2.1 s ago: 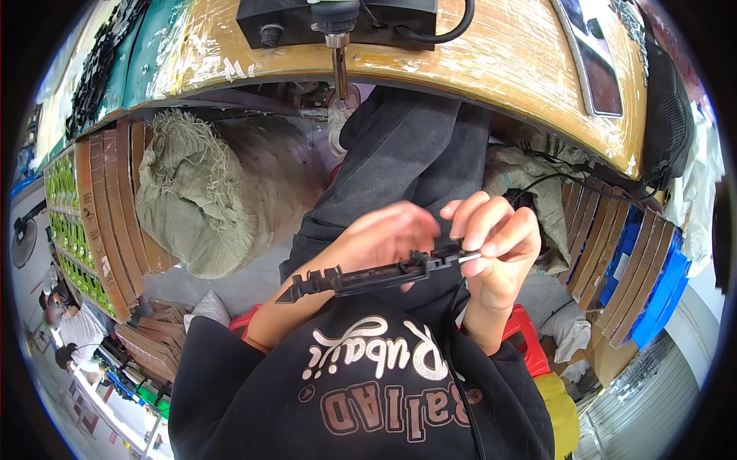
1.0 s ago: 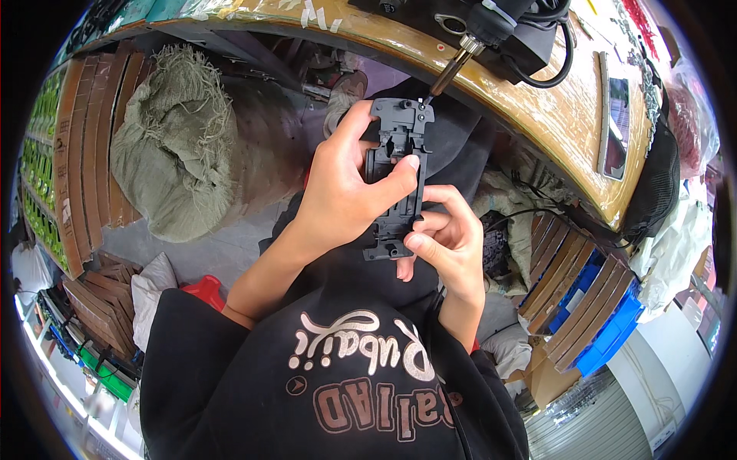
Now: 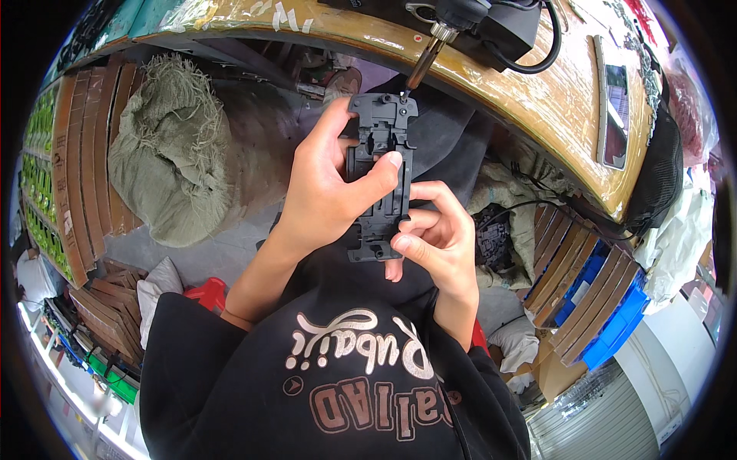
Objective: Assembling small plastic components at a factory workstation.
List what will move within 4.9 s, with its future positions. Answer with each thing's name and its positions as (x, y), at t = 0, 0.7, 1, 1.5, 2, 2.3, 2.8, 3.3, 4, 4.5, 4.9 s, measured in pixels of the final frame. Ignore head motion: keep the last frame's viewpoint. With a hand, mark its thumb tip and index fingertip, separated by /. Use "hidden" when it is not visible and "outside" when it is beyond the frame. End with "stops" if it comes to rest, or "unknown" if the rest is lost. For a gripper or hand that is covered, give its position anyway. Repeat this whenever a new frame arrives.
black plastic chassis: (380, 178) (379, 168) (378, 166) (374, 179) (377, 179) (482, 237) (484, 240) hidden hidden hidden hidden
left hand: (396, 160)/(386, 116) (398, 150)/(387, 103) (394, 148)/(383, 102) (390, 155)/(380, 102) (388, 162)/(377, 114) (373, 172)/(364, 139) (243, 158)/(225, 149) (187, 173)/(184, 169) (220, 130)/(202, 127) (216, 137)/(201, 131) (217, 139)/(200, 136)
right hand: (392, 240)/(399, 194) (393, 231)/(400, 183) (394, 224)/(400, 180) (397, 233)/(396, 193) (391, 233)/(395, 197) (471, 261)/(481, 249) (471, 242)/(480, 244) (476, 229)/(489, 237) (491, 215)/(498, 220) (501, 222)/(506, 225) (494, 226)/(497, 227)

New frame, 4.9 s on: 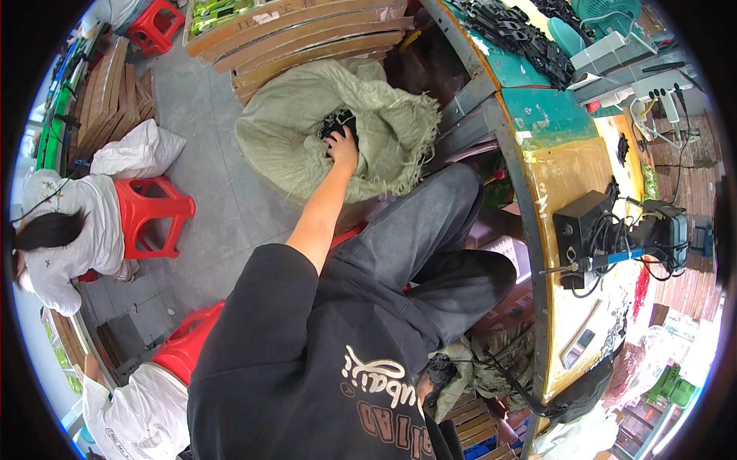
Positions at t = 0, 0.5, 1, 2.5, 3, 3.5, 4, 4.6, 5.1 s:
green woven sack with frayed rim: (337, 129) (337, 129) (337, 129) (337, 129) (337, 129) (337, 129) (337, 129) (332, 133) (328, 141)
bunch of black plastic parts: (337, 124) (323, 128) (327, 120) (296, 151) (308, 166) (573, 148) (577, 155) (573, 142) (573, 142)
left hand: (349, 144)/(343, 126) (338, 142)/(331, 124) (337, 132)/(326, 124) (311, 133)/(311, 138) (296, 152)/(319, 142) (607, 108)/(593, 117) (613, 152)/(585, 116) (321, 144)/(329, 135) (294, 187)/(291, 180)
right hand: (433, 378)/(432, 381) (424, 374)/(423, 376) (429, 370)/(430, 373) (390, 247)/(387, 237) (404, 261)/(399, 254) (440, 292)/(437, 284) (457, 313)/(456, 303) (411, 229)/(407, 220) (355, 174)/(360, 161)

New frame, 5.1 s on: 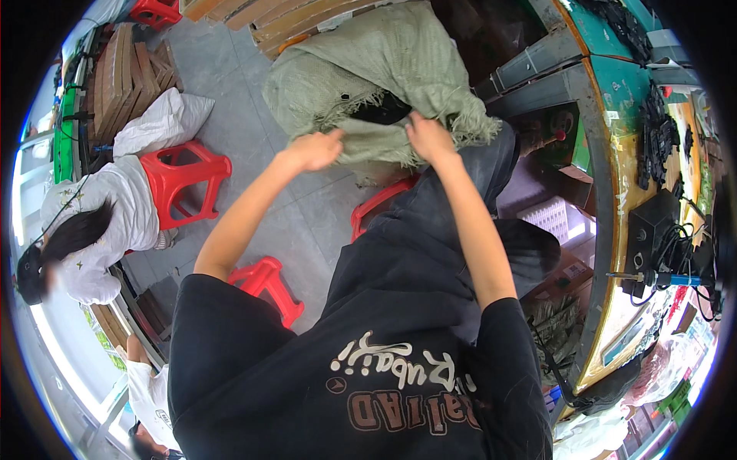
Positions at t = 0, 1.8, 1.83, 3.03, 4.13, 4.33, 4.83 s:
green woven sack with frayed rim: (374, 92) (379, 88) (382, 87) (377, 74) (392, 88) (396, 92) (409, 91)
bunch of black plastic parts: hidden hidden hidden hidden (321, 75) (323, 80) (313, 119)
left hand: (339, 145)/(335, 137) (387, 74)/(370, 56) (387, 73)/(372, 54) (407, 62)/(399, 47) (315, 35)/(320, 44) (308, 59)/(307, 60) (300, 106)/(309, 115)
right hand: (408, 129)/(413, 114) (443, 48)/(477, 32) (434, 53)/(470, 33) (444, 123)/(483, 88) unknown

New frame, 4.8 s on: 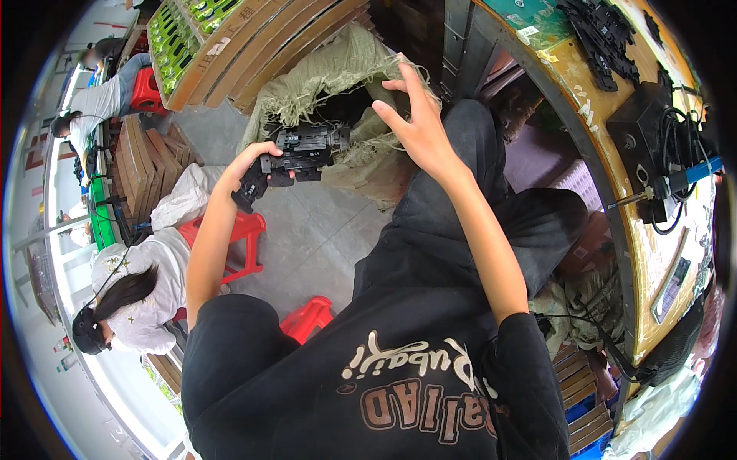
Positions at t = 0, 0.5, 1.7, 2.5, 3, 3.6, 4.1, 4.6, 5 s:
green woven sack with frayed rim: (343, 109) (322, 113) (335, 110) (378, 129) (398, 120) (370, 120) (349, 118) (331, 120) (333, 114)
bunch of black plastic parts: (294, 159) (350, 192) (330, 228) (614, 8) (619, 14) hidden hidden hidden hidden
left hand: (278, 151)/(291, 156) (339, 182)/(348, 182) (319, 229)/(342, 207) outside unknown
right hand: (378, 108)/(402, 62) (395, 87)/(426, 47) (418, 164)/(414, 152) (415, 184)/(417, 160) (409, 190)/(409, 164) (462, 163)/(473, 143) (390, 142)/(385, 129) (353, 88)/(363, 76) (342, 16)/(362, 11)

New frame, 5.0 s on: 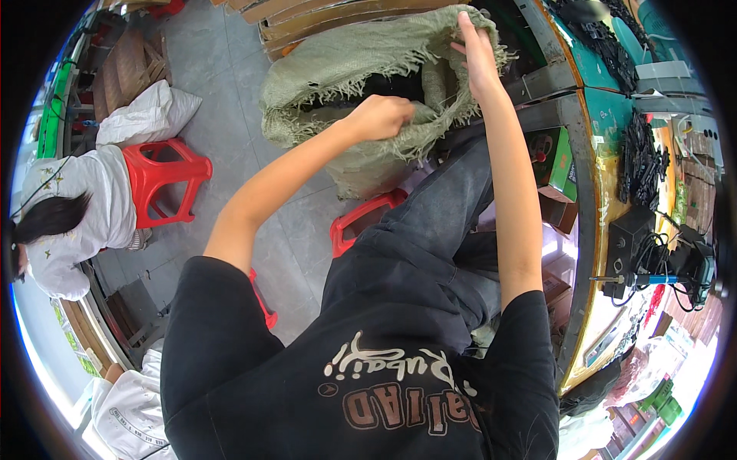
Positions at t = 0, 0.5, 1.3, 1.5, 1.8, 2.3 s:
green woven sack with frayed rim: (374, 94) (359, 83) (364, 93) stops
left hand: (395, 115)/(400, 112) (412, 95)/(409, 67) (403, 114)/(404, 98) (405, 113)/(403, 95) (415, 112)/(404, 96) (404, 105)/(400, 91)
right hand: (459, 17)/(461, 19) (446, 43)/(454, 47) (459, 66)/(460, 62) (462, 67)/(461, 64) (452, 69)/(452, 61) (454, 74)/(456, 68)

